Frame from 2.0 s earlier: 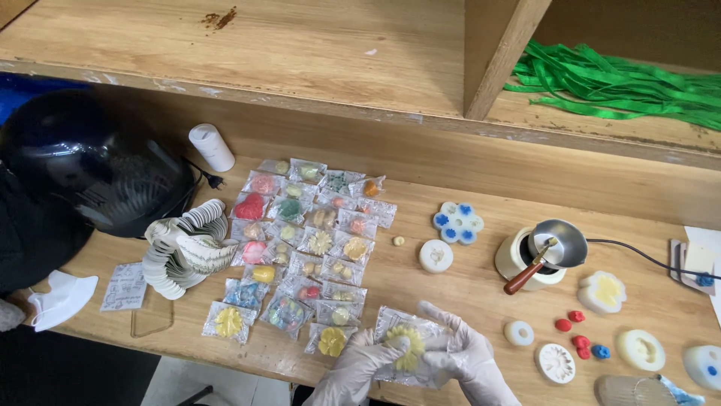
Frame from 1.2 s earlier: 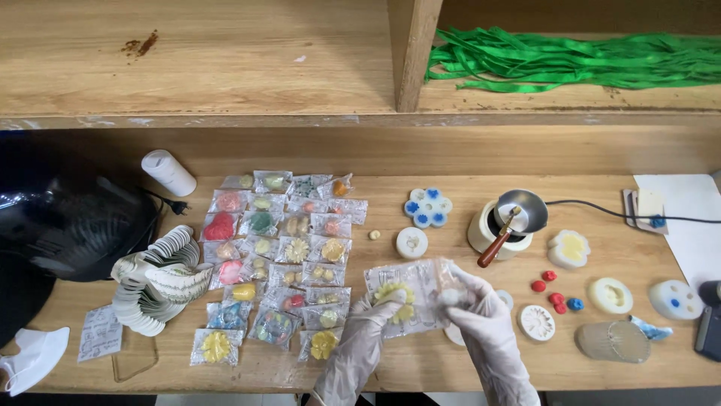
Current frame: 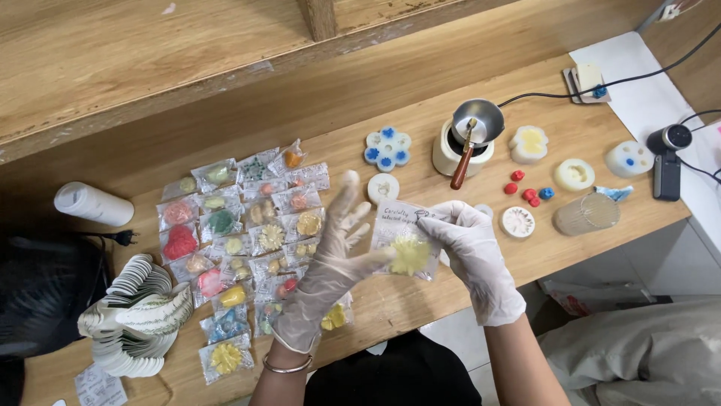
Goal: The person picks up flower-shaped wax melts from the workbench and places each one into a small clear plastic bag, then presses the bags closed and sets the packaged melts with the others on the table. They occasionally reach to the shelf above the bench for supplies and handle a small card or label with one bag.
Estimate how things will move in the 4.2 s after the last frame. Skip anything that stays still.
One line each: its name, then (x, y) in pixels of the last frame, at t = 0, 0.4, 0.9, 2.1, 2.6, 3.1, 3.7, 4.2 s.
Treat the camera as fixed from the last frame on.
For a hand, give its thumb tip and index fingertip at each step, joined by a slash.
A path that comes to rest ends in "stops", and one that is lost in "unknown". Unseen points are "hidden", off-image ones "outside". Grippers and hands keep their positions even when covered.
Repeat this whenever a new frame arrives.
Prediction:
bagged yellow flower wax melt: (406, 246) (405, 235) (423, 216) (314, 144) (305, 134) stops
left hand: (387, 256)/(351, 185) (406, 258)/(397, 217) (411, 246)/(404, 217) unknown
right hand: (426, 223)/(427, 213) (433, 222)/(428, 219) (442, 217)/(443, 221) (325, 140)/(332, 141) (332, 129)/(341, 125) (318, 223)/(318, 222) (7, 304)/outside outside

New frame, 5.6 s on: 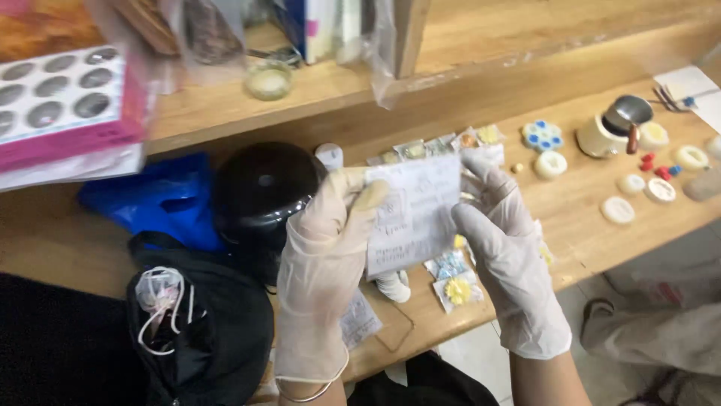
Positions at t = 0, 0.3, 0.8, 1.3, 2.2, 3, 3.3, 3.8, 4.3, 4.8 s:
clear printed plastic bag: (412, 214) (464, 246) (538, 259) (614, 256) (583, 271) (599, 222) (608, 206) (607, 228) (552, 260) (492, 268)
left hand: (386, 192)/(392, 192) (435, 262)/(433, 252) (498, 271)/(500, 255) (606, 304)/(607, 232) (571, 238)/(569, 243) (581, 206)/(571, 210) (601, 198)/(592, 186) (644, 265)/(576, 198) (574, 281)/(526, 236) (514, 296)/(478, 244)
right hand: (457, 215)/(464, 159) (468, 260)/(452, 239) (584, 279)/(572, 268) (640, 293)/(646, 279) (579, 258)/(591, 234) (603, 227)/(618, 217) (604, 222)/(594, 207) (628, 245)/(617, 244) (514, 176)/(509, 161) (494, 188)/(489, 179)

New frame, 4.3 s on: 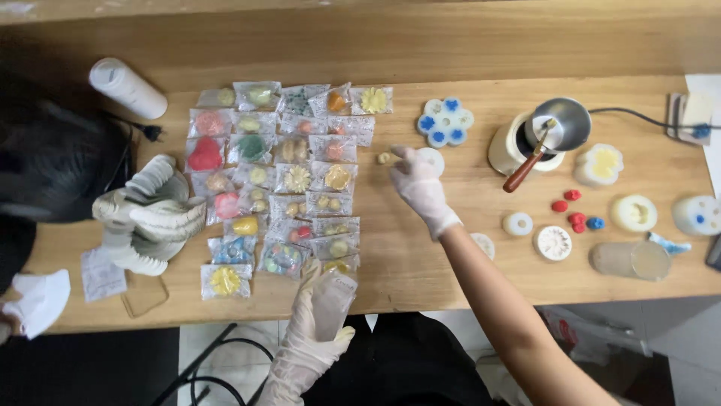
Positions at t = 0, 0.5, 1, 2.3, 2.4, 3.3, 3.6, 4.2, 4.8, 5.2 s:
clear printed plastic bag: (332, 302) (271, 285) (359, 275) (543, 227) (539, 230) (506, 242) (500, 230) (517, 239) (528, 229) (526, 229)
small cream wax melt: (384, 158) (361, 173) (595, 230) (602, 208) (600, 211) (490, 254) (488, 246) (538, 259) (545, 248) (534, 251)
small blue wax melt: (595, 223) (595, 223) (595, 223) (569, 218) (567, 219) (477, 233) (472, 230) (499, 255) (513, 244) (502, 240)
left hand: (347, 333)/(313, 267) (282, 323)/(269, 254) (359, 301)/(368, 231) (542, 252)/(534, 177) (529, 253)/(537, 178) (513, 269)/(488, 191) (506, 267)/(477, 185) (500, 225)/(503, 217) (507, 244)/(500, 234) (485, 224)/(485, 215)
right hand: (391, 170)/(391, 149) (358, 180)/(362, 166) (586, 226)/(599, 214) (586, 220)/(567, 213) (583, 223)/(565, 212) (555, 230)/(547, 210) (533, 249)/(526, 226) (548, 226)/(546, 216) (576, 215)/(596, 191) (578, 214)/(608, 195)

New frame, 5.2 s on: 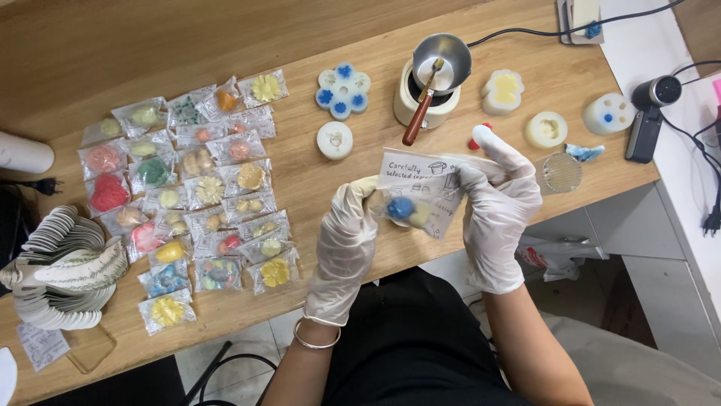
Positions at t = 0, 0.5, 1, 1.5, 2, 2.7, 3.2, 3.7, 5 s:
clear printed plastic bag: (419, 192) (445, 185) (441, 183) (408, 205) (383, 202) (387, 191) (337, 206) (293, 242) (281, 108)
small cream wax melt: (420, 214) (445, 207) (440, 205) (416, 221) (412, 215) (407, 206) (372, 222) (338, 237) hidden
small blue wax melt: (400, 208) (427, 197) (421, 200) (399, 217) (378, 214) (376, 212) (323, 230) (285, 249) (272, 108)
left hand: (381, 195)/(380, 186) (383, 212)/(370, 195) (397, 198)/(398, 189) (381, 217)/(379, 206) (413, 220)/(393, 151) (360, 195)/(363, 192) (336, 217)/(340, 205) (291, 226)/(295, 221) (300, 314)/(297, 308)
right hand: (463, 166)/(488, 139) (500, 154)/(518, 138) (492, 156)/(516, 131) (412, 176)/(401, 170) (401, 181)/(392, 155) (432, 187)/(425, 191) (374, 222)/(408, 140) (328, 252)/(321, 217) (294, 116)/(313, 68)

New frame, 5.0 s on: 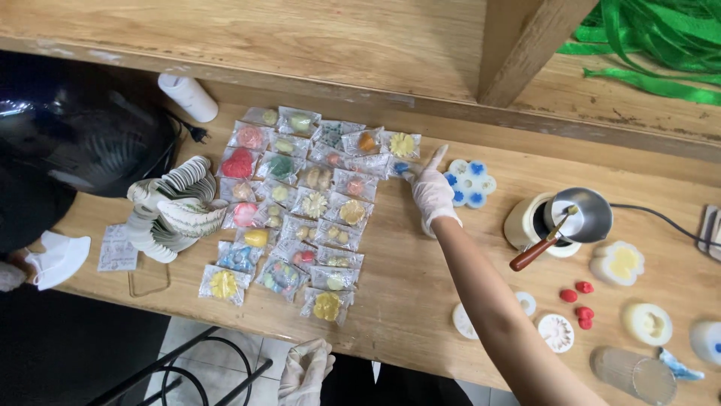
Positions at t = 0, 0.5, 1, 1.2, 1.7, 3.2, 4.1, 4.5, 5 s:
clear printed plastic bag: hidden hidden hidden hidden hidden (87, 306) outside outside (454, 388)

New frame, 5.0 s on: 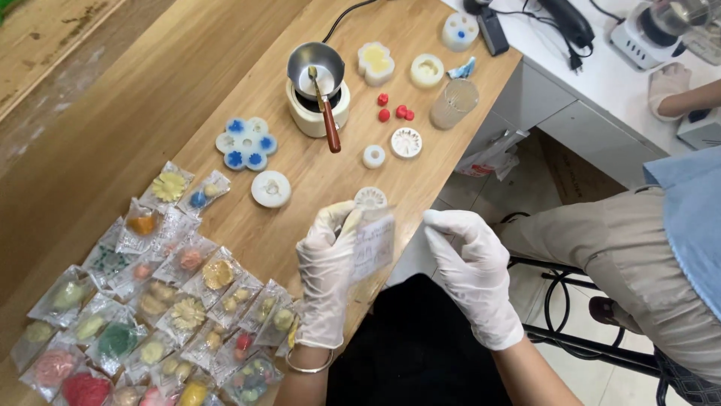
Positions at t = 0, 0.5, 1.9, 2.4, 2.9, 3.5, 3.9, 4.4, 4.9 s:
clear printed plastic bag: (372, 244) (404, 199) (382, 191) (372, 190) (369, 184) (394, 157) (399, 163) (392, 181) (391, 177)
small red wax melt: (401, 111) (401, 111) (382, 123) (374, 127) (381, 138) (393, 155) (404, 170) (387, 195) (381, 186)
small red wax melt: (384, 114) (384, 114) (384, 114) (366, 119) (372, 101) (399, 114) (404, 123) (394, 166) (385, 156)
small red wax melt: (382, 99) (382, 99) (382, 99) (382, 99) (382, 99) (382, 99) (382, 99) (382, 99) (387, 125)
left hand: (362, 217)/(356, 209) (377, 174)/(373, 170) (410, 201)/(354, 163) (401, 197)/(338, 163) (392, 190)/(333, 155) (409, 175)/(361, 122) (415, 176)/(367, 130) (406, 178)/(362, 149) (402, 173)/(353, 149)
right hand: (429, 230)/(433, 215) (394, 204)/(388, 181) (380, 126)/(379, 108) (370, 131)/(366, 117) (372, 119)/(364, 112) (403, 143)/(391, 140) (411, 138)/(398, 149) (375, 102)/(371, 89) (394, 130)/(380, 113)

